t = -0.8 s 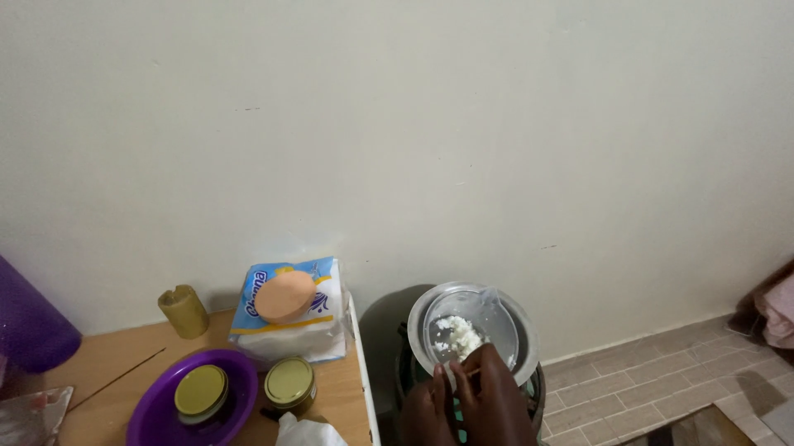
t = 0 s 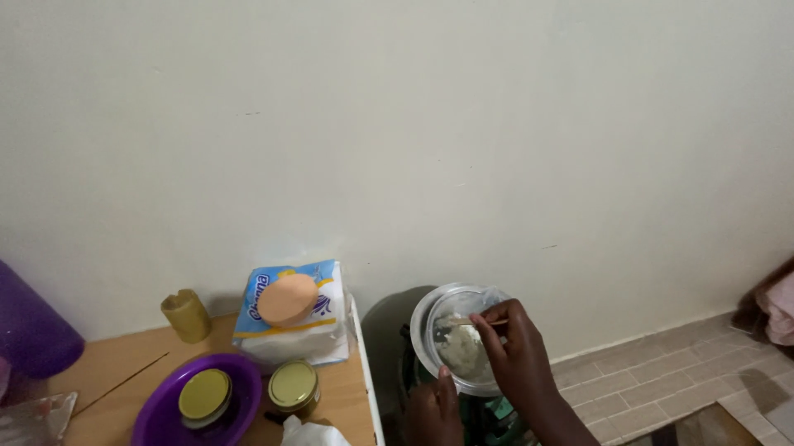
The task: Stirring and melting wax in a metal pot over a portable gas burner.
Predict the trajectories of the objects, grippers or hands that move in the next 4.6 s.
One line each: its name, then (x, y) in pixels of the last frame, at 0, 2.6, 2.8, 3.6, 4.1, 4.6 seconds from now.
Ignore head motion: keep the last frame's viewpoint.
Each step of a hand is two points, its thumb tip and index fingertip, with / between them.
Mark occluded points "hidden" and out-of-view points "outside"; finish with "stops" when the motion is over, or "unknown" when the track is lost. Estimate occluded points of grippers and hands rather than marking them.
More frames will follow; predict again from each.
flat wooden stirring stick: (471, 322) (497, 373) (497, 366) (469, 329) (496, 352) (491, 362)
right hand: (477, 318)/(488, 324) (516, 414)/(528, 376) (504, 382)/(529, 361) (483, 332)/(464, 324) (524, 325)/(500, 340) (522, 354)/(503, 356)

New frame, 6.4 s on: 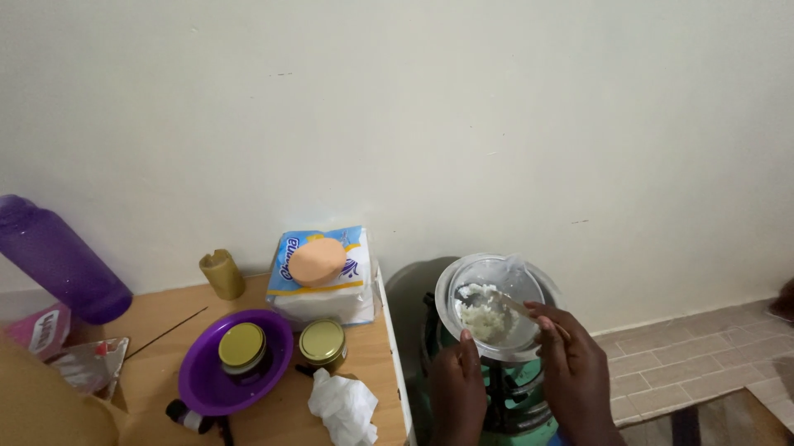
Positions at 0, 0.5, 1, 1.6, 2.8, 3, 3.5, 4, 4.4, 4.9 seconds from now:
flat wooden stirring stick: (526, 311) (512, 309) (520, 320) (520, 302) (523, 317) (494, 326) (484, 310) (516, 306) (512, 324) (512, 327)
right hand: (546, 320)/(527, 311) (515, 301)/(507, 314) (556, 302)/(529, 312) (553, 305)/(535, 299) (544, 318)/(544, 307) (518, 336)/(506, 323) (482, 327)/(487, 323) (510, 303)/(510, 310) (519, 308)/(513, 318) (530, 315)/(514, 321)

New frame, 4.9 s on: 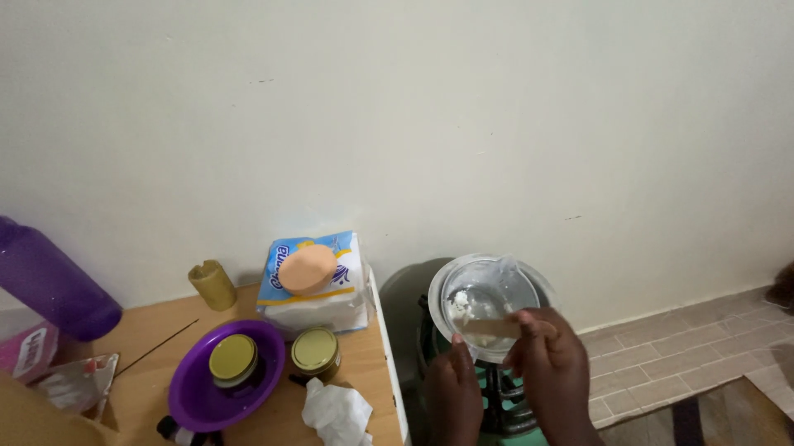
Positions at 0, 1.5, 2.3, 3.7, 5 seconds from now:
flat wooden stirring stick: (504, 328) (495, 336) (518, 319) (525, 320) (499, 325)
right hand: (522, 316)/(507, 323) (489, 337)/(487, 350) (535, 314)/(527, 324) (541, 316)/(533, 325) (506, 324)/(503, 330)

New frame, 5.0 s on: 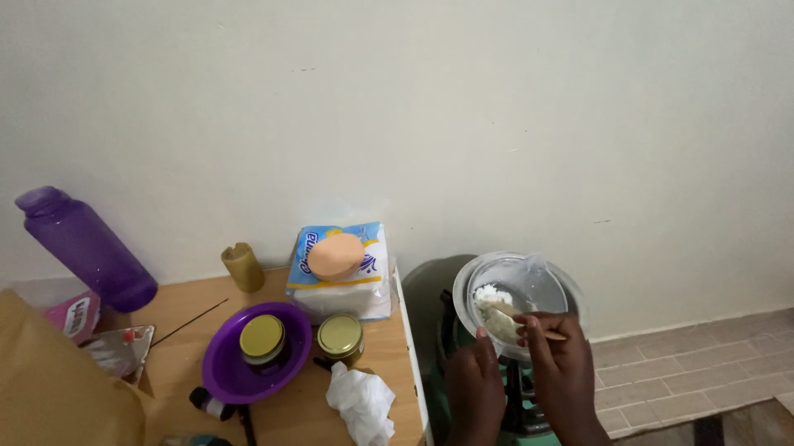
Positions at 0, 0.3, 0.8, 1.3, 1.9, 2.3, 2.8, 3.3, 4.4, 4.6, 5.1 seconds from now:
flat wooden stirring stick: (526, 321) (521, 318) (535, 326) (541, 313) (541, 331) (541, 324) (550, 314) (528, 321) (520, 319) (529, 308) (528, 295)
right hand: (533, 320)/(530, 326) (527, 320)/(524, 322) (548, 321)/(541, 329) (544, 319)/(536, 317) (573, 310)/(548, 324) (585, 317)/(558, 318) (564, 317)/(552, 317) (539, 321)/(527, 322) (527, 320)/(518, 318) (537, 307)/(529, 311) (528, 290)/(524, 293)

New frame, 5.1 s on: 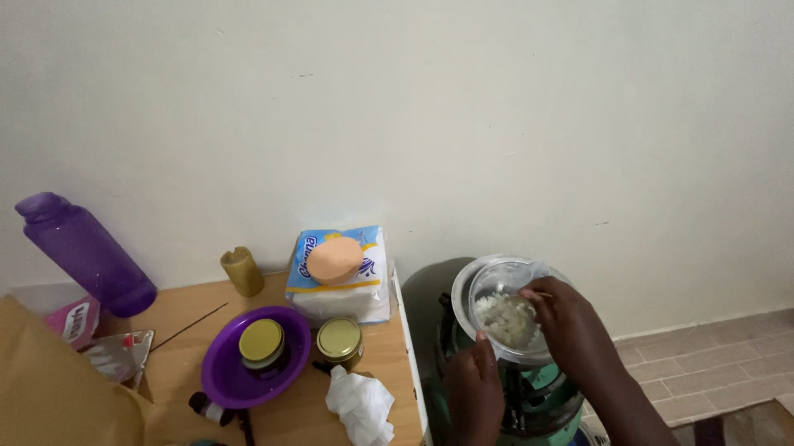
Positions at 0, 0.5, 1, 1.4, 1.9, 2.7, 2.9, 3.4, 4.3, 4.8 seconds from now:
flat wooden stirring stick: (527, 297) (537, 326) (555, 304) (541, 308) (547, 332) (545, 316) (543, 313) (533, 335) (533, 303) (558, 314)
right hand: (527, 292)/(523, 296) (568, 298)/(551, 313) (587, 297)/(570, 301) (549, 305)/(537, 309) (571, 324)/(565, 331) (555, 315)/(543, 315) (571, 303)/(548, 306) (543, 314)/(532, 329) (543, 302)/(534, 308) (585, 303)/(576, 314)

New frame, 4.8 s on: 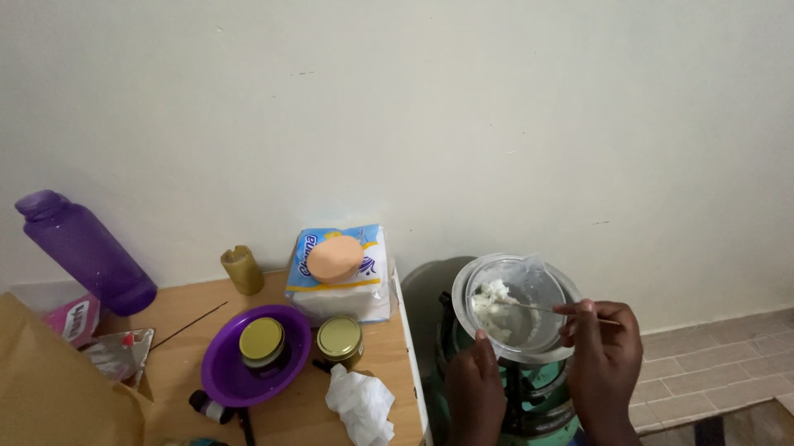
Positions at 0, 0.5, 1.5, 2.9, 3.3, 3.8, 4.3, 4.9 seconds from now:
flat wooden stirring stick: (558, 312) (547, 302) (541, 324) (551, 313) (527, 330) (532, 295) (545, 322) (531, 336)
right hand: (585, 301)/(576, 313) (571, 301)/(573, 301) (548, 319)/(547, 325) (587, 324)/(573, 315) (556, 329)/(536, 332) (549, 299)/(542, 294) (573, 296)/(557, 313) (566, 331)/(546, 336)

